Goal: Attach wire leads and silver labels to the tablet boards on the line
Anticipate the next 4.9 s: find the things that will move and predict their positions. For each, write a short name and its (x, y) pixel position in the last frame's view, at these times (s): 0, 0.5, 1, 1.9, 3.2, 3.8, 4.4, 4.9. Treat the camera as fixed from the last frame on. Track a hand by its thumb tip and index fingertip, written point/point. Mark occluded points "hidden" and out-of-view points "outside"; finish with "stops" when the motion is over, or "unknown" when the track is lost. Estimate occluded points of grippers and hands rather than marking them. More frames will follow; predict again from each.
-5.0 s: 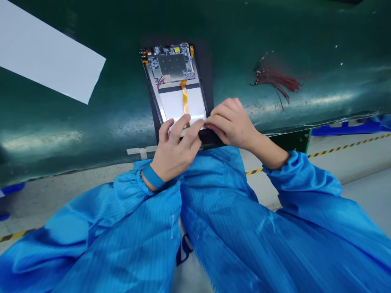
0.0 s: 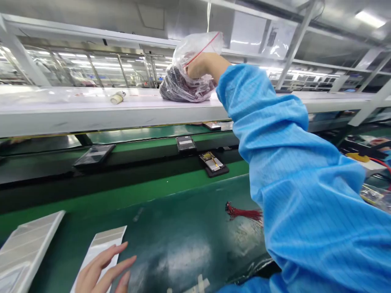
clear plastic bag of wires: (191, 73) (198, 74) (209, 74) hidden hidden hidden hidden hidden
thick bundle of red wire leads: hidden hidden (265, 75) (182, 249) (185, 232) (191, 236) (196, 237) (196, 265)

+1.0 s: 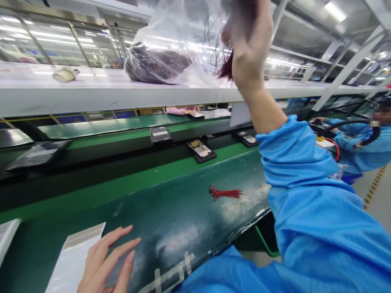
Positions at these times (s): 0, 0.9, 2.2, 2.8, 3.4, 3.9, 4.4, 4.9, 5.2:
thick bundle of red wire leads: (232, 53) (164, 236) (167, 221) (174, 223) (178, 223) (178, 248) (176, 232) (171, 239) (168, 253)
right hand: (236, 24)/(227, 12) (163, 247)/(155, 227) (171, 232)/(171, 237) (185, 215)/(185, 217) (189, 214)/(194, 213) (190, 238)/(196, 236) (198, 206)/(207, 211) (200, 226)/(207, 228) (202, 256)/(210, 259)

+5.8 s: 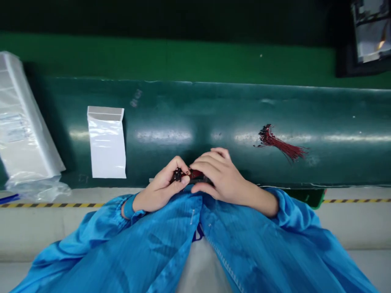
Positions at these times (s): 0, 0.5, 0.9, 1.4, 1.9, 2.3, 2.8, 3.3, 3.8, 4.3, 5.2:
thick bundle of red wire leads: (194, 174) (196, 171) (190, 182) (192, 186) (192, 178) (195, 181) (198, 193) (192, 198) (194, 197) (201, 187) (190, 198)
left hand: (189, 178)/(185, 177) (184, 179)/(179, 179) (176, 181)/(167, 180) (176, 187)/(168, 186) (190, 189)/(181, 188) (193, 200)/(189, 202) (193, 210)/(190, 215) (188, 207)/(182, 206) (201, 208)/(207, 187) (196, 197)/(199, 196) (189, 205)/(196, 198)
right hand: (196, 181)/(196, 171) (216, 177)/(212, 162) (213, 177)/(209, 176) (218, 190)/(218, 187) (198, 178)/(197, 180) (204, 181)/(202, 185) (207, 182)/(208, 183) (200, 202)/(199, 191) (197, 197)/(199, 192) (223, 188)/(223, 180) (200, 206)/(204, 197)

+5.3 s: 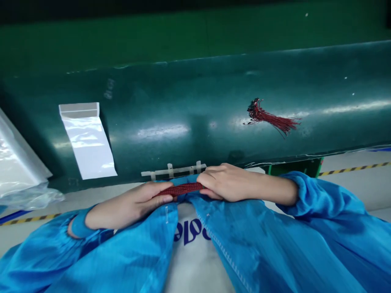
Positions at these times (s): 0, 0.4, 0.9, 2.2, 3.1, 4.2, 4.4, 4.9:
thick bundle of red wire leads: (181, 190) (180, 189) (182, 191) (177, 163) (181, 164) (166, 158) (152, 155) (162, 150)
right hand: (200, 189)/(205, 186) (193, 198)/(198, 191) (195, 195)/(199, 193) (192, 152)/(191, 153) (200, 146)/(195, 144) (198, 133)/(195, 132) (201, 128)/(199, 128) (176, 133)/(174, 134)

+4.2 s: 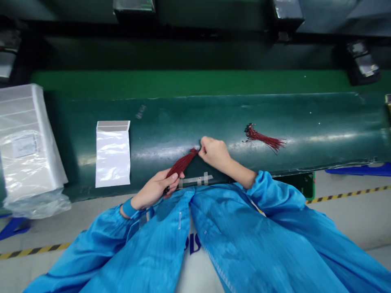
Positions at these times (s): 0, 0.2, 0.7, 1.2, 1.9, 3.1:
thick bundle of red wire leads: (180, 166) (172, 161) (178, 159) (178, 158) (179, 162) (160, 155)
left hand: (180, 174)/(181, 177) (175, 171)/(175, 172) (182, 166)/(183, 168) (180, 168)/(181, 169) (183, 169)/(176, 174) (156, 165)/(161, 163)
right hand: (207, 147)/(204, 146) (210, 143)/(208, 143) (190, 146)/(187, 147) (194, 141)/(192, 140) (188, 148)/(188, 151) (188, 125)/(185, 126)

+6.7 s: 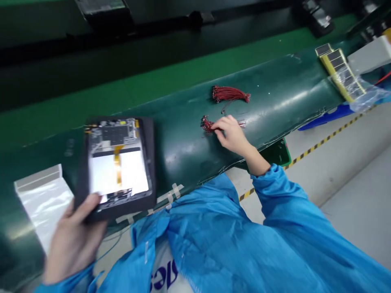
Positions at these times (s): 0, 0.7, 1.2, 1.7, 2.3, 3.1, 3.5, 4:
white sheet with silver labels: (46, 203) (46, 203) (46, 203) (46, 203) (46, 203) (46, 203) (46, 203) (56, 211)
open tablet on black foam pad: (117, 165) (143, 167) stops
single thin red wire lead: hidden (191, 144) (189, 144) (174, 169) (169, 183) (165, 186) (169, 185) (165, 189)
left hand: (115, 188)/(114, 181) (172, 165)/(173, 161) (182, 145)/(182, 146) (173, 170)/(172, 172) (147, 206)/(151, 199) (160, 202)/(166, 192) (162, 202)/(170, 192) (58, 224)/(28, 238)
right hand: (217, 131)/(212, 132) (192, 144)/(185, 140) (191, 144)/(191, 148) (175, 172)/(176, 171) (164, 189)/(170, 187) (164, 189)/(170, 189) (171, 184)/(173, 184) (165, 183)/(167, 185)

